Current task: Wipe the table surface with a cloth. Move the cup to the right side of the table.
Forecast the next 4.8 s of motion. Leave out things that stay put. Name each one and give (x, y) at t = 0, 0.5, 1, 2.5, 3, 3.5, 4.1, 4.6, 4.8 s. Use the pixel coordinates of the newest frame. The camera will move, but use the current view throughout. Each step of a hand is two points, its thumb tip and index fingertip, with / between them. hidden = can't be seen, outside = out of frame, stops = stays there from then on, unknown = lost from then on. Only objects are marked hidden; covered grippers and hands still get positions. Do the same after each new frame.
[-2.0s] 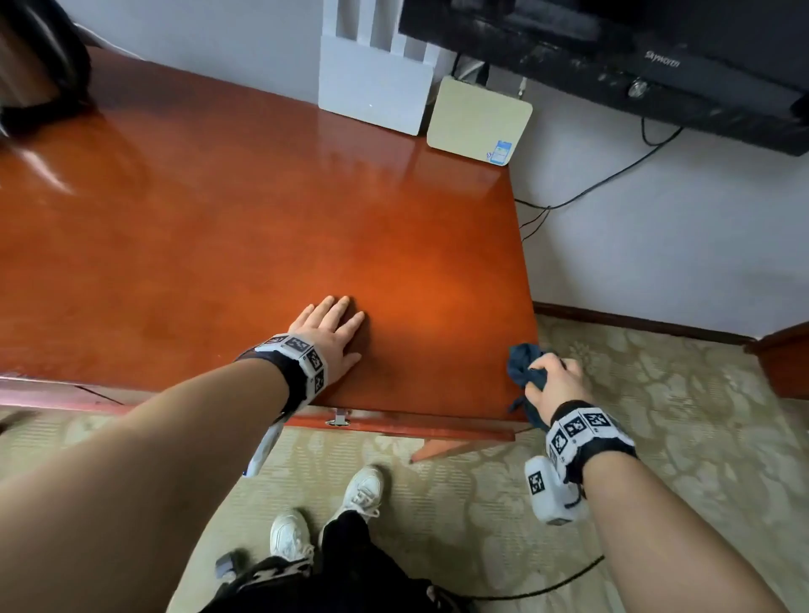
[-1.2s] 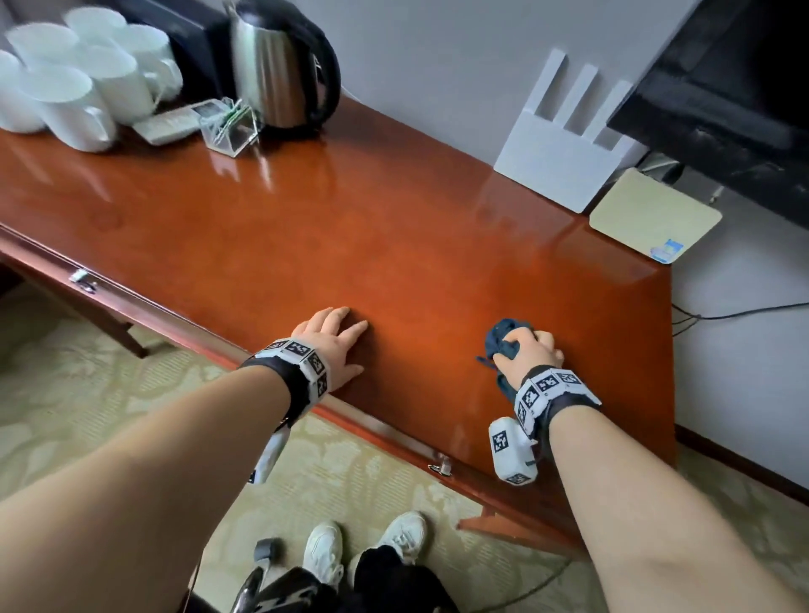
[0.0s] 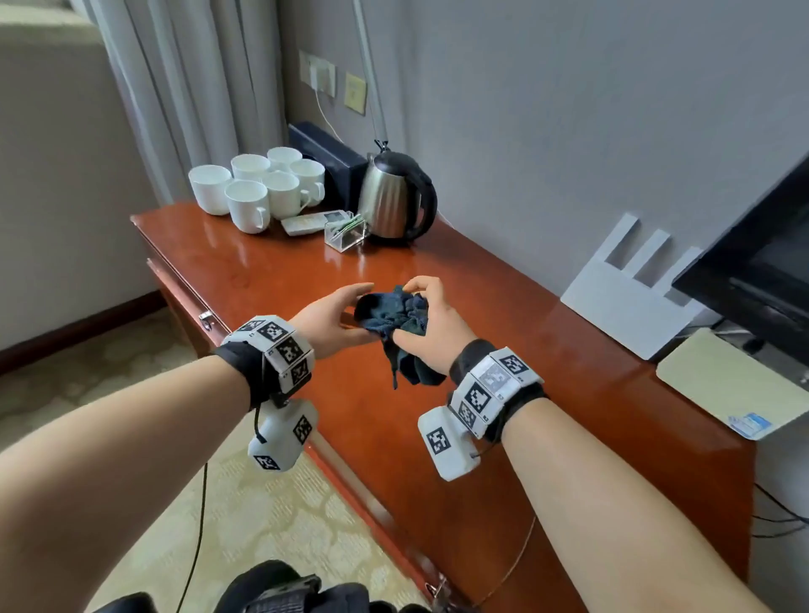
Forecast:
dark teal cloth: (397, 329) (333, 272) (202, 203) (192, 237) stops
white mug: (211, 188) (211, 188) (211, 188) (218, 191) (233, 199) (237, 204) (251, 190) (322, 234) (353, 253)
white mug: (248, 205) (248, 205) (248, 205) (248, 205) (250, 202) (257, 203) (275, 197) (354, 243) (392, 273)
left hand: (378, 336)/(375, 284) (299, 262)/(312, 243) (170, 183)/(186, 172) (204, 174)/(209, 157) (208, 191)/(229, 163) (210, 189)/(230, 164) (224, 174)/(245, 147) (298, 225)/(323, 187) (331, 244)/(358, 207)
right hand: (395, 331)/(401, 291) (324, 267)/(338, 238) (179, 189)/(201, 171) (247, 184)/(265, 178) (214, 191)/(263, 175) (226, 192)/(271, 175) (242, 187)/(291, 161) (319, 234)/(377, 201) (355, 264)/(418, 229)

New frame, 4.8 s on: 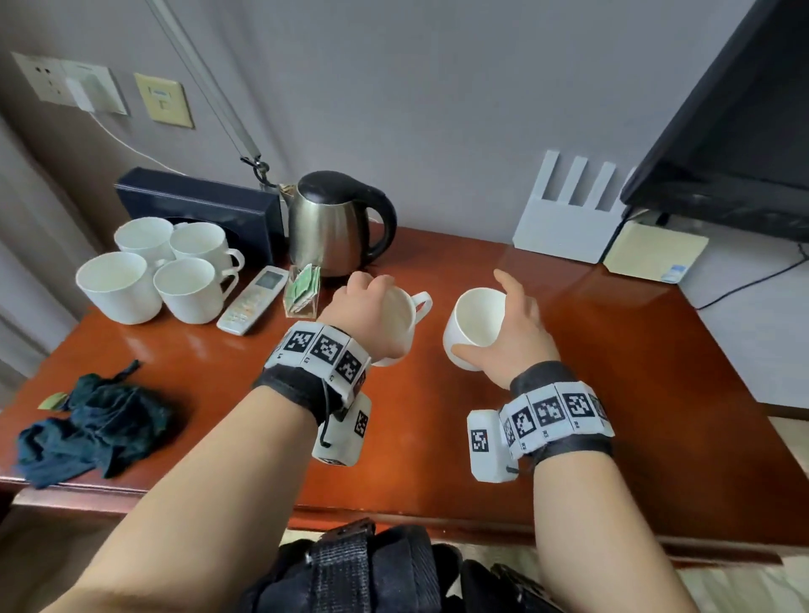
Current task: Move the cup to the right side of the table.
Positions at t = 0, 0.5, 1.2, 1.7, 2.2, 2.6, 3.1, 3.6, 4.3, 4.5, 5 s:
white mug: (393, 324) (469, 291) (589, 289) (639, 286) (639, 282) (640, 279) (640, 280) (641, 279) (650, 274) stops
white mug: (475, 326) (531, 294) (669, 290) (699, 291) (678, 285) (680, 282) (680, 281) (680, 286) (693, 278) stops
left hand: (403, 337)/(391, 274) (476, 300)/(473, 247) (616, 297)/(597, 255) (665, 293)/(644, 256) (669, 286)/(643, 251) (669, 286)/(645, 246) (665, 284)/(648, 245) (670, 281)/(651, 243) (674, 275)/(659, 233) (684, 262)/(674, 218) (615, 255)/(609, 202)
right hand: (454, 343)/(495, 271) (514, 307)/(551, 251) (662, 305)/(670, 255) (705, 306)/(694, 264) (694, 297)/(678, 257) (688, 295)/(690, 253) (690, 288)/(710, 255) (694, 293)/(709, 256) (711, 282)/(728, 240) (711, 269)/(730, 225) (628, 252)/(636, 206)

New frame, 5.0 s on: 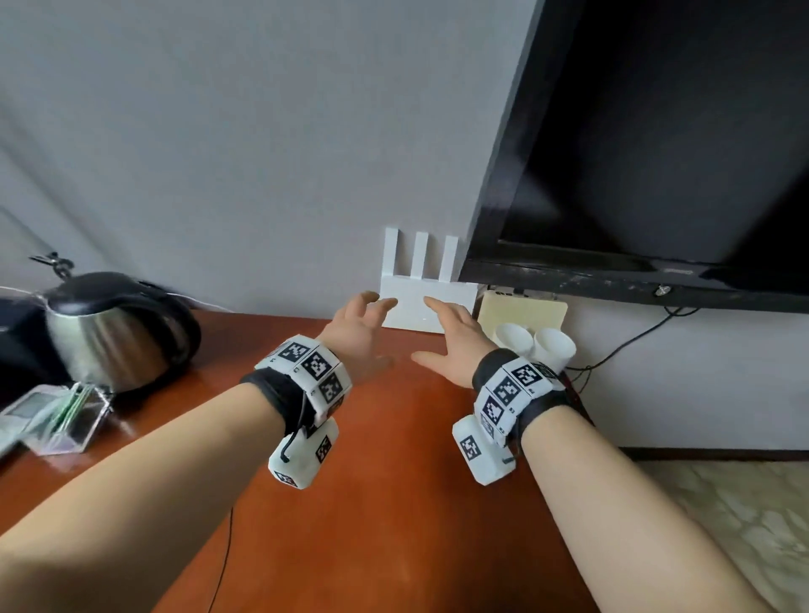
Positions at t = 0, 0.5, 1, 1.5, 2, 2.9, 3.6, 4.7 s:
white mug: hidden outside outside outside outside outside outside (431, 431)
white mug: hidden outside outside outside outside outside (178, 524) (517, 458)
left hand: (397, 356)/(392, 294) (34, 443)/(59, 376) outside outside outside outside outside/(11, 430) (447, 451)/(437, 389)
right hand: (410, 351)/(424, 295) (143, 412)/(160, 385) outside outside outside outside (53, 599)/(125, 463) (511, 477)/(520, 407)

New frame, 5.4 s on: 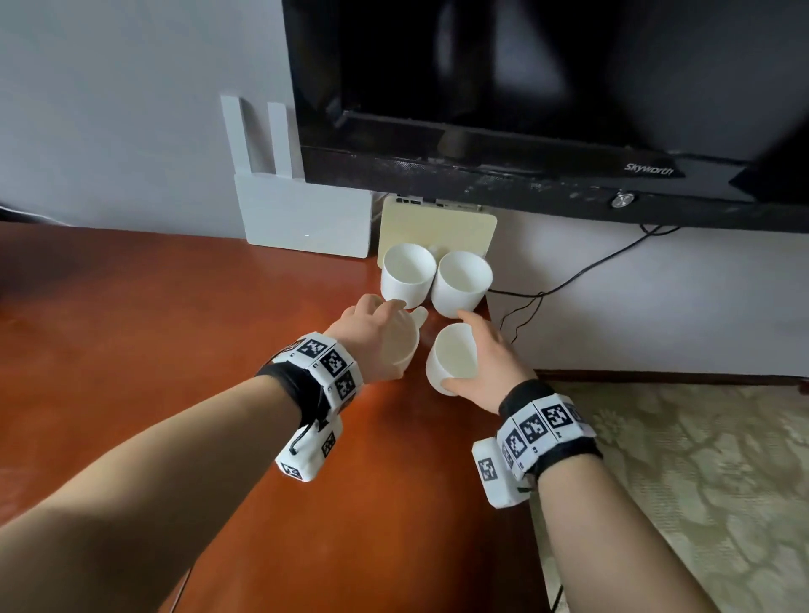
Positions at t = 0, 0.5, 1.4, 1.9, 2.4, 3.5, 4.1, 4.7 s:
white mug: (398, 339) (414, 320) (406, 321) stops
white mug: (453, 356) (457, 344) (457, 334) (466, 339) stops
left hand: (404, 369)/(399, 297) (421, 353)/(418, 278) (380, 355)/(388, 276) outside outside outside outside outside
right hand: (444, 378)/(458, 307) (447, 369)/(476, 301) (435, 353)/(456, 298) (121, 411)/(158, 334) outside outside outside outside

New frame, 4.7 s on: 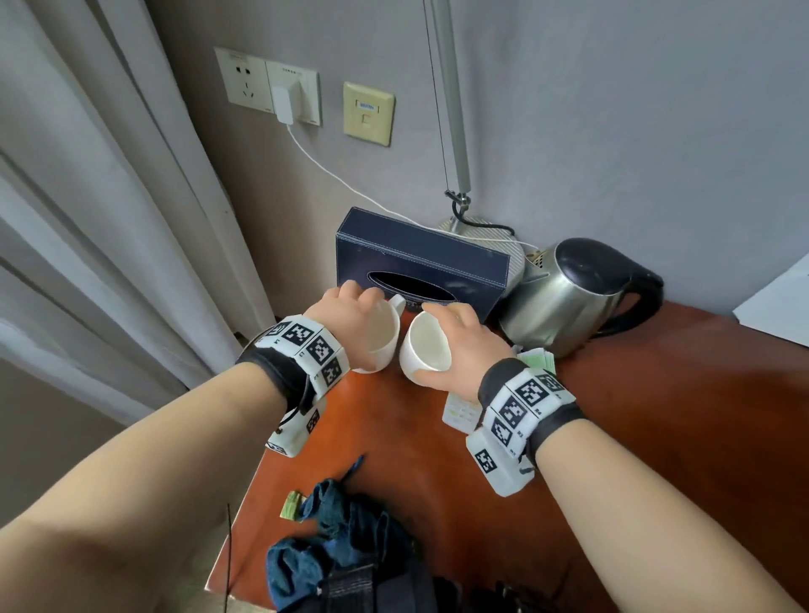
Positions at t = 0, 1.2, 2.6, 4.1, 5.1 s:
white mug: (379, 332) outside outside outside outside
white mug: (426, 346) outside outside outside outside
left hand: (383, 358)/(378, 290) outside outside outside (767, 534)/(731, 466)
right hand: (411, 368)/(422, 302) outside outside outside outside

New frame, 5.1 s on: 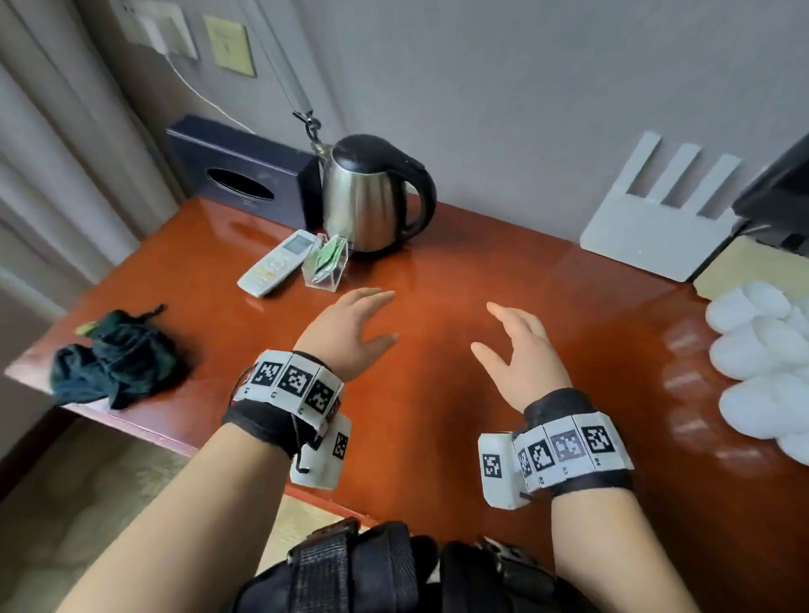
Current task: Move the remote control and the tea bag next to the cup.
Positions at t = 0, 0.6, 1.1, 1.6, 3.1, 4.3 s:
white remote control: (278, 263) (278, 263) (282, 251) (290, 253) (640, 464) (739, 466)
clear holder with green tea bags: (327, 262) (327, 262) (315, 253) (327, 265) (758, 552) outside
left hand: (398, 331)/(395, 287) (267, 289)/(254, 236) (263, 294)/(277, 250) (271, 279)/(282, 249) (594, 478)/(613, 435) (709, 484)/(710, 445)
right hand: (475, 338)/(485, 299) (328, 292)/(343, 249) (297, 264)/(322, 233) (318, 278)/(344, 238) (768, 596)/(808, 546) outside

